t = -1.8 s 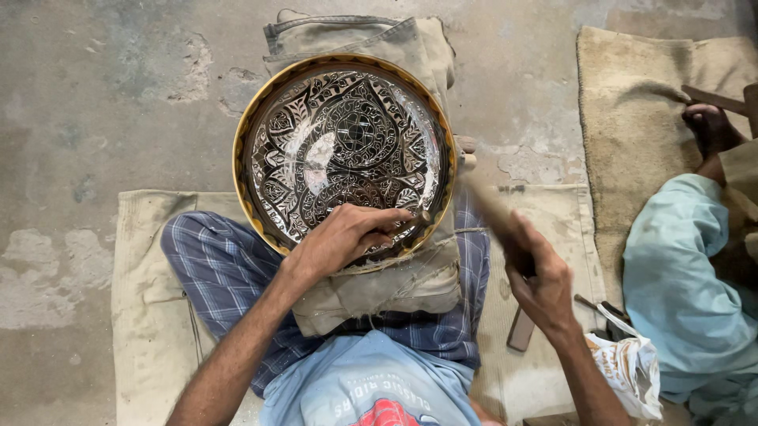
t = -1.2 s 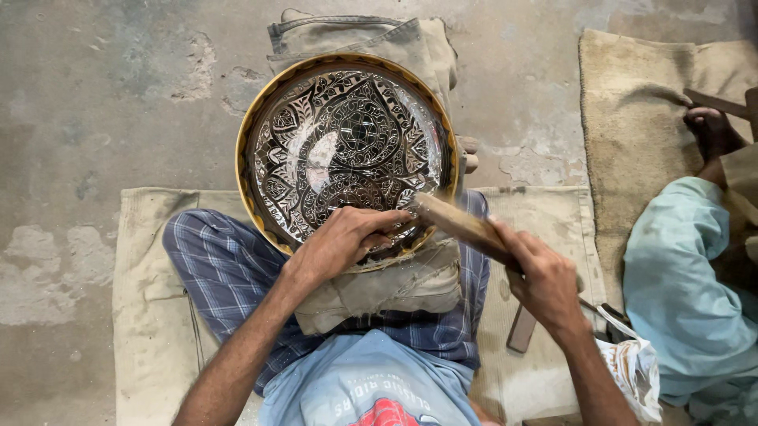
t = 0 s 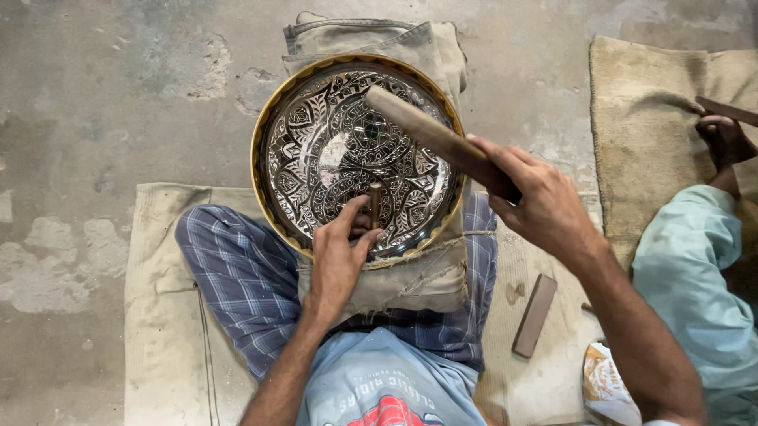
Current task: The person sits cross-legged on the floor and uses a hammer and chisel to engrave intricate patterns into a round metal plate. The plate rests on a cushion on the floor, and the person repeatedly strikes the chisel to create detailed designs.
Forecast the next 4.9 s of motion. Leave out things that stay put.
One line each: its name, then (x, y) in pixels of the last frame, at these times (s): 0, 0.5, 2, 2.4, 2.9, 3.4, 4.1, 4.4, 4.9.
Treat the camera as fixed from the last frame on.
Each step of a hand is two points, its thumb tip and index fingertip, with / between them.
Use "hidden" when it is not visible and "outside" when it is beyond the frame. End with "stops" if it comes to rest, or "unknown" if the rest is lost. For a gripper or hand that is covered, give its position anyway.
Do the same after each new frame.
wooden mallet stick: (471, 159) (446, 149) (483, 195) (515, 231) (520, 248) (516, 247) (508, 225) (507, 202) (502, 207)
small metal chisel: (375, 206) (363, 209) (393, 215) (410, 228) (413, 234) (397, 215) (401, 209) stops
left hand: (379, 232)/(371, 199) (378, 231)/(359, 199) (386, 240)/(391, 208) (397, 251)/(412, 219) (394, 254)/(415, 224) (392, 235)/(401, 201) (395, 237)/(402, 203) (394, 237)/(400, 202) (393, 236)/(396, 202)
right hand: (492, 197)/(473, 161) (480, 178)/(446, 149) (509, 231)/(487, 186) (507, 269)/(512, 230) (516, 280)/(523, 238) (517, 283)/(531, 236) (515, 257)/(519, 210) (521, 242)/(514, 190) (528, 237)/(509, 188)

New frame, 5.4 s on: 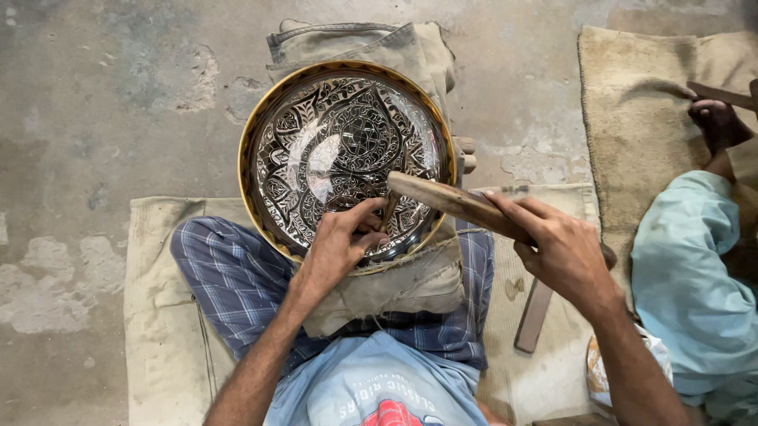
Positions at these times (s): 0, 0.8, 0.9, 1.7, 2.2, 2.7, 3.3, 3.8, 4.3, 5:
wooden mallet stick: (491, 217) (497, 215) (505, 193) (492, 226) (504, 201) (499, 201) (495, 226) stops
right hand: (515, 238)/(499, 188) (520, 236)/(503, 193) (512, 236)/(507, 187) (512, 248)/(500, 197) (516, 245)/(508, 193) (514, 246)/(498, 199) (520, 252)/(497, 203) (518, 246)/(503, 199) (513, 249)/(503, 198) (521, 254)/(511, 204)

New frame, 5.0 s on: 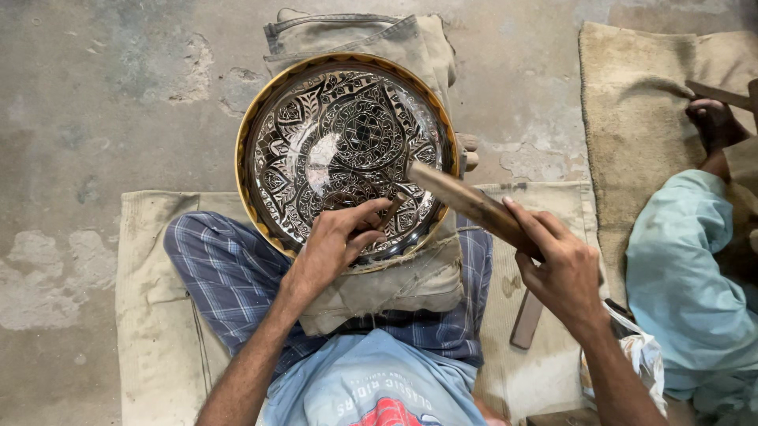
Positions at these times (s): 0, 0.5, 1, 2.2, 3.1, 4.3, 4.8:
wooden mallet stick: (497, 219) (495, 220) (499, 221) (501, 215) (506, 216) (503, 236) (511, 224)
right hand: (520, 250)/(512, 200) (513, 251)/(507, 201) (506, 253)/(509, 204) (505, 254)/(509, 204) (512, 260)/(506, 209) (518, 269)/(512, 216) (513, 249)/(523, 210)

